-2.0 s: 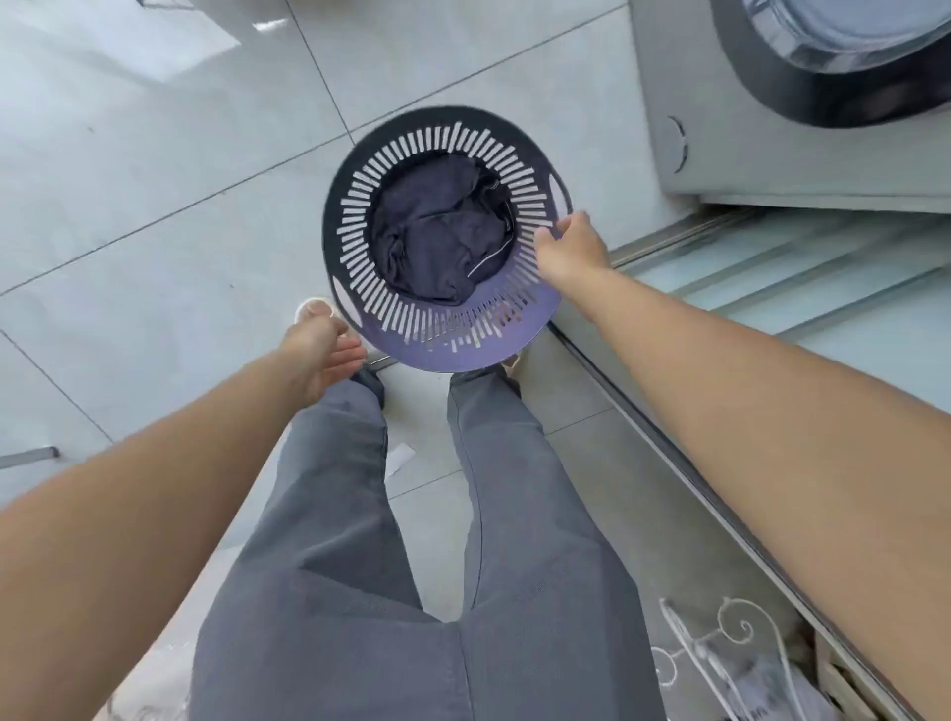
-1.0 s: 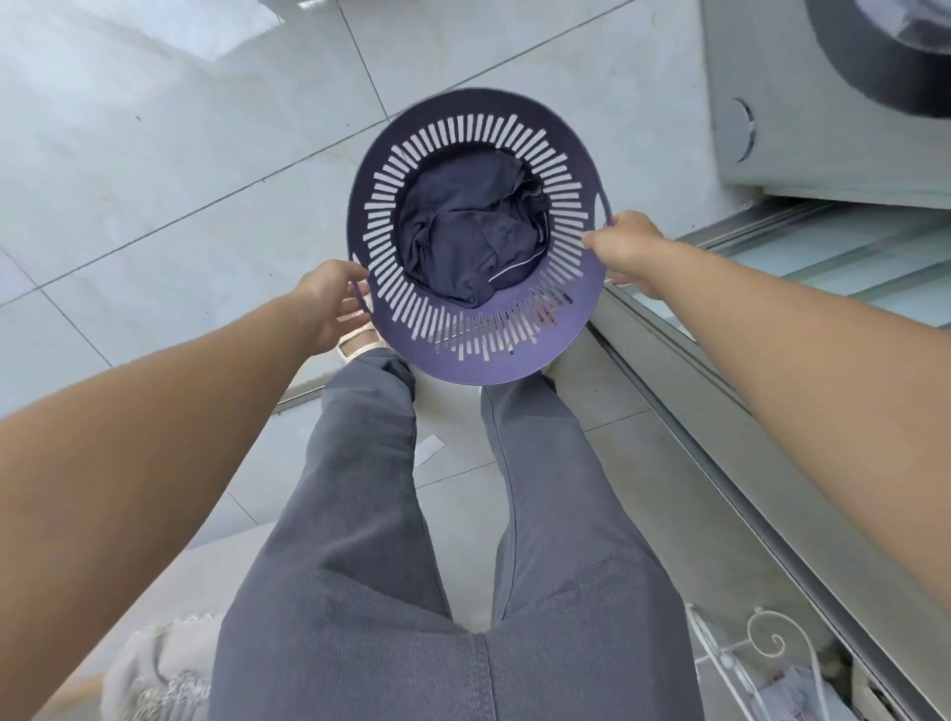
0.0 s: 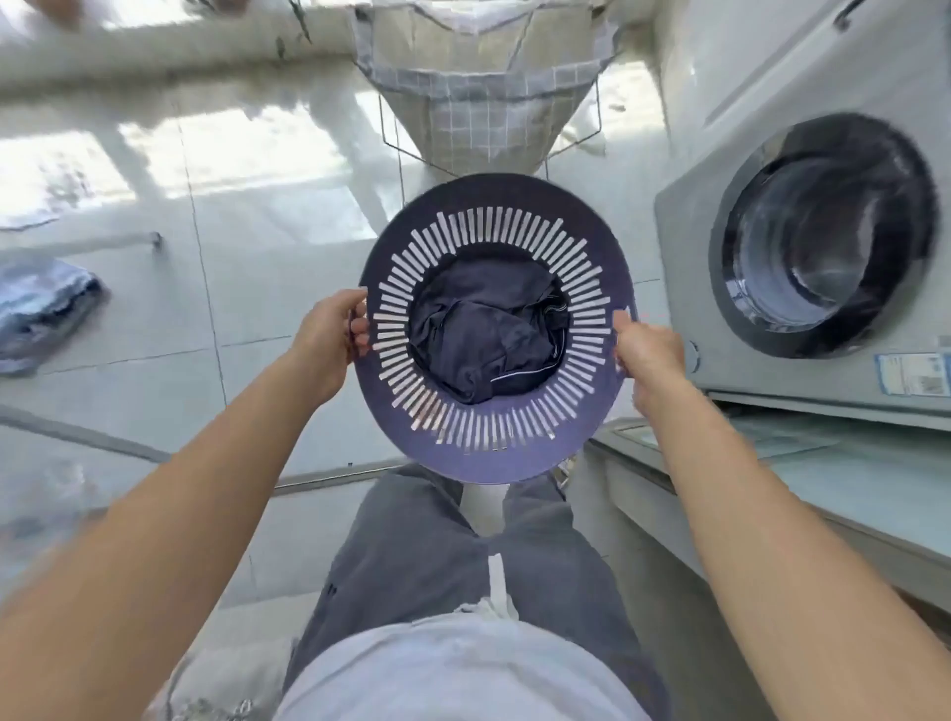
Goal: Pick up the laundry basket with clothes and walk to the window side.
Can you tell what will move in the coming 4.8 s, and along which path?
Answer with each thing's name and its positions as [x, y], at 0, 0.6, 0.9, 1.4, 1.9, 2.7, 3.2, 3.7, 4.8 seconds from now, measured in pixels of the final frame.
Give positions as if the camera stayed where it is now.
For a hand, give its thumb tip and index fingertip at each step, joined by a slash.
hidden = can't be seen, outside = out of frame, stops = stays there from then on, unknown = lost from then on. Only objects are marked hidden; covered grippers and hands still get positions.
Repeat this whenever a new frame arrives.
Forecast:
purple laundry basket with dark clothes: [493, 327] [159, 221] outside outside outside outside outside outside outside
left hand: [366, 296]/[360, 314] outside outside unknown
right hand: [613, 314]/[613, 338] outside/[395, 42] outside unknown

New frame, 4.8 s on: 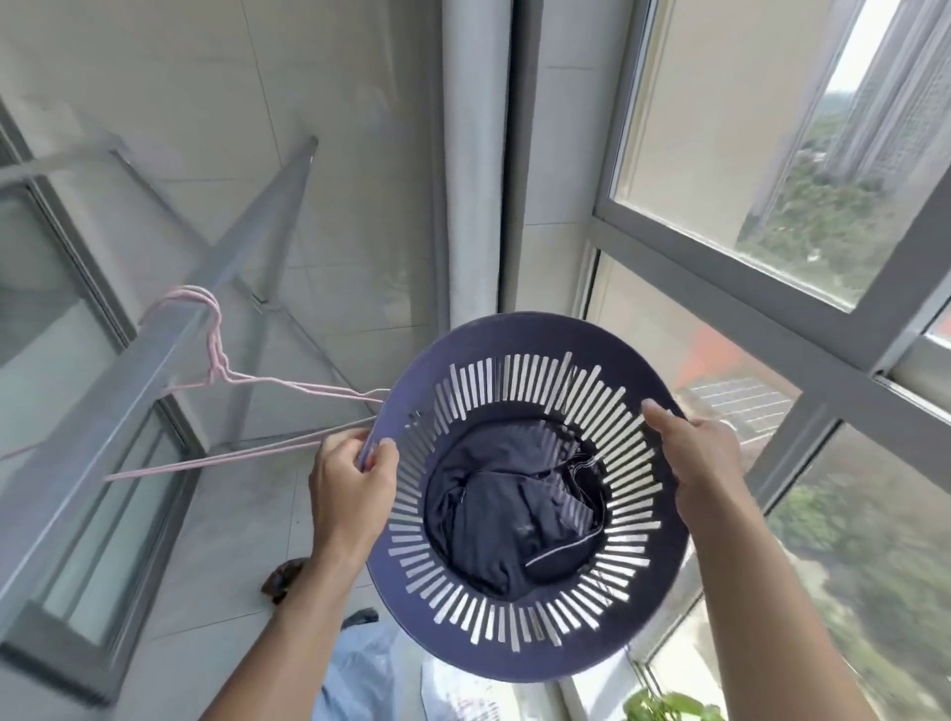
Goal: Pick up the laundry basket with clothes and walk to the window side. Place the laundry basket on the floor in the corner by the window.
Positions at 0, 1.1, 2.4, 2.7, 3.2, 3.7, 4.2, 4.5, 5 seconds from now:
purple laundry basket with dark clothes: [523, 498] [525, 357] [423, 323] [395, 315] [394, 298] [400, 290] [374, 289] [376, 285] [376, 324]
long gray curtain: [473, 164] [473, 164] [473, 164] [473, 164] [473, 164] [473, 164] [473, 164] [473, 164] [459, 234]
left hand: [381, 448]/[380, 477] [421, 331]/[426, 352] [339, 318]/[341, 325] [315, 320]/[318, 323] [326, 309]/[329, 311] [351, 318]/[358, 314] [330, 327]/[338, 318] [346, 325]/[351, 319] [358, 346]/[357, 344]
right hand: [640, 398]/[646, 426] [584, 285]/[591, 302] [461, 269]/[470, 281] [420, 263]/[431, 279] [409, 240]/[418, 263] [415, 236]/[422, 253] [388, 239]/[394, 250] [398, 247]/[404, 244] [416, 278]/[419, 268]

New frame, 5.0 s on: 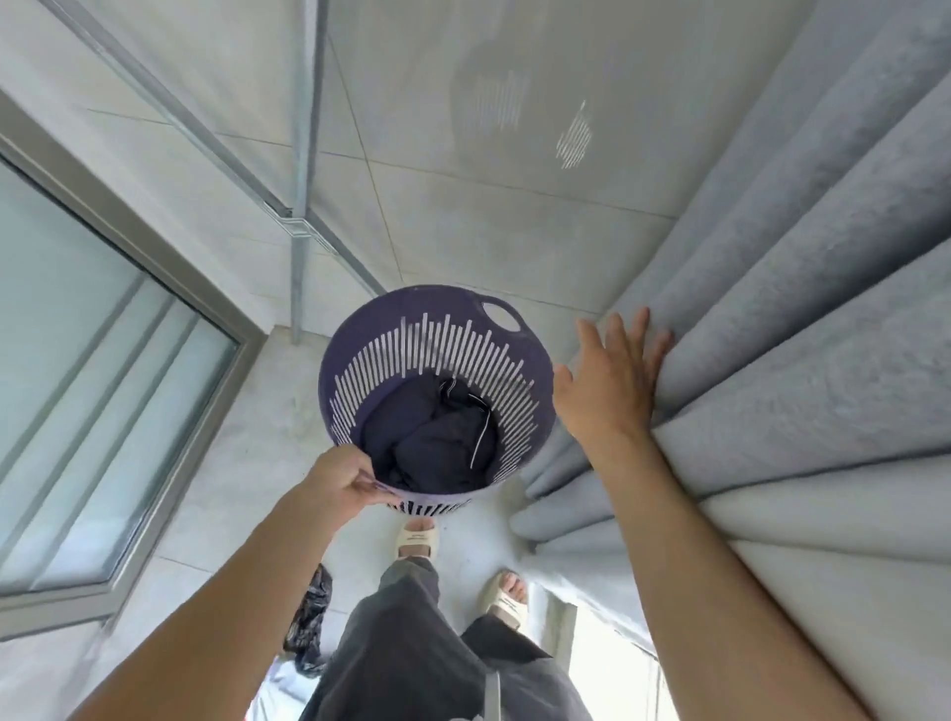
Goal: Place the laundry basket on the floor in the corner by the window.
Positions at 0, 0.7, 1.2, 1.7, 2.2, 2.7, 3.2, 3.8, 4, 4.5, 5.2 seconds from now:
purple laundry basket with dark clothes: [434, 404] [473, 416] [466, 402] [469, 382] [470, 384] [498, 396] [528, 395] [543, 411] stops
long gray curtain: [788, 401] [675, 422] [640, 403] [651, 417] [665, 448] [675, 491] [675, 529] [664, 526] [662, 520] [663, 512] [652, 497]
left hand: [360, 487]/[373, 459] [425, 491]/[436, 477] [415, 469]/[419, 459] [415, 442]/[425, 437] [416, 447]/[423, 442] [444, 460]/[452, 452] [495, 455]/[501, 448] [510, 469]/[516, 459] [520, 470]/[528, 460] unknown
right hand: [563, 358]/[586, 316] [558, 447]/[555, 401] [568, 409]/[572, 378] [596, 432]/[613, 384] [589, 466]/[600, 452] [577, 505]/[576, 500] [557, 516]/[559, 520] [540, 535]/[553, 528] [548, 513]/[548, 518] [558, 513]/[557, 513] [567, 517]/[570, 507]

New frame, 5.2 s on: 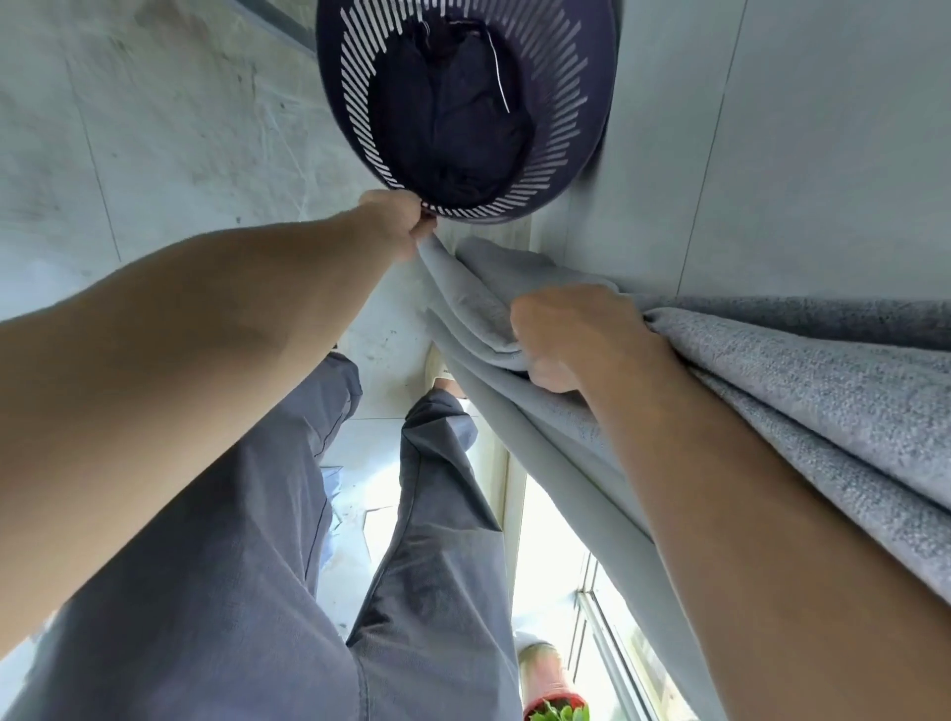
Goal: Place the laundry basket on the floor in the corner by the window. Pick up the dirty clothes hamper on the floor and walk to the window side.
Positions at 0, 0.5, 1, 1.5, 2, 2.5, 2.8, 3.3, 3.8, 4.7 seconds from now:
purple laundry basket with dark clothes: [464, 86] [432, 99] [432, 99] [432, 99] [432, 99] hidden hidden hidden hidden hidden
long gray curtain: [795, 387] [785, 398] [846, 510] outside hidden hidden hidden hidden hidden hidden
left hand: [422, 213]/[420, 203] [285, 297]/[301, 296] [295, 376]/[320, 380] [233, 616]/[246, 617] outside outside outside outside outside outside
right hand: [536, 350]/[542, 345] [531, 348]/[516, 334] [491, 465]/[484, 438] [429, 571]/[420, 527] outside unknown

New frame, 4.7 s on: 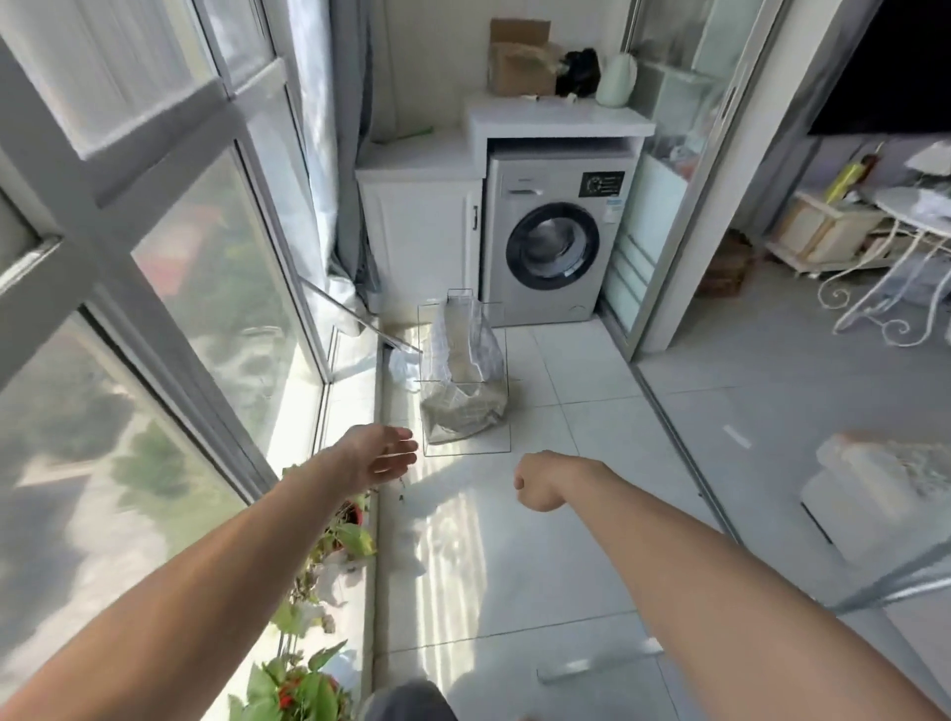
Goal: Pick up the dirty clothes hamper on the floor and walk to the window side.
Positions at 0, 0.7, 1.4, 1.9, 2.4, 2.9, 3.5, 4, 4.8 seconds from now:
left hand: [402, 441]/[413, 444] [416, 313]/[427, 318] [393, 269]/[401, 270] [445, 221]/[453, 221] [481, 222]/[485, 225] [464, 220]/[469, 222] [428, 271]/[430, 268] [490, 334]/[491, 335] [480, 366]/[469, 379]
right hand: [535, 489]/[528, 487] [533, 350]/[535, 362] [476, 286]/[478, 291] [543, 238]/[543, 244] [574, 239]/[568, 247] [547, 222]/[542, 230] [496, 245]/[491, 253] [510, 300]/[495, 300] [486, 300]/[473, 293]

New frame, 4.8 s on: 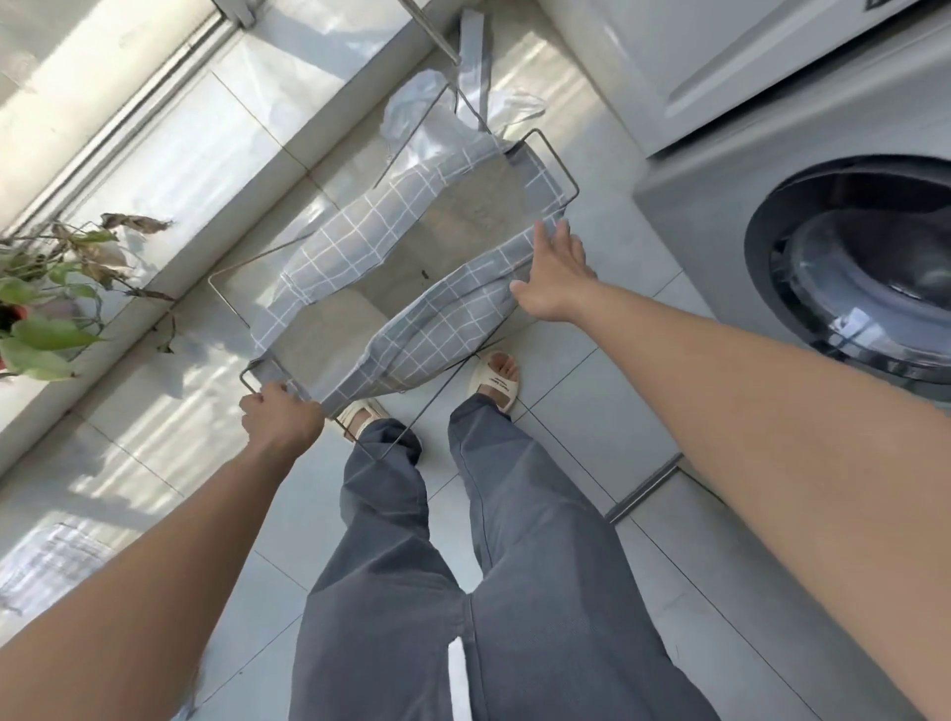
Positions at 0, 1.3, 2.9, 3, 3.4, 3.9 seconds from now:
gray checked wire-frame hamper: [416, 275] [411, 285] [199, 440] [156, 506] [25, 682] outside
left hand: [307, 408]/[282, 394] [282, 406]/[263, 399] unknown
right hand: [520, 284]/[545, 221] [504, 227]/[526, 210] [231, 234]/[243, 221] [198, 249]/[178, 213] outside outside

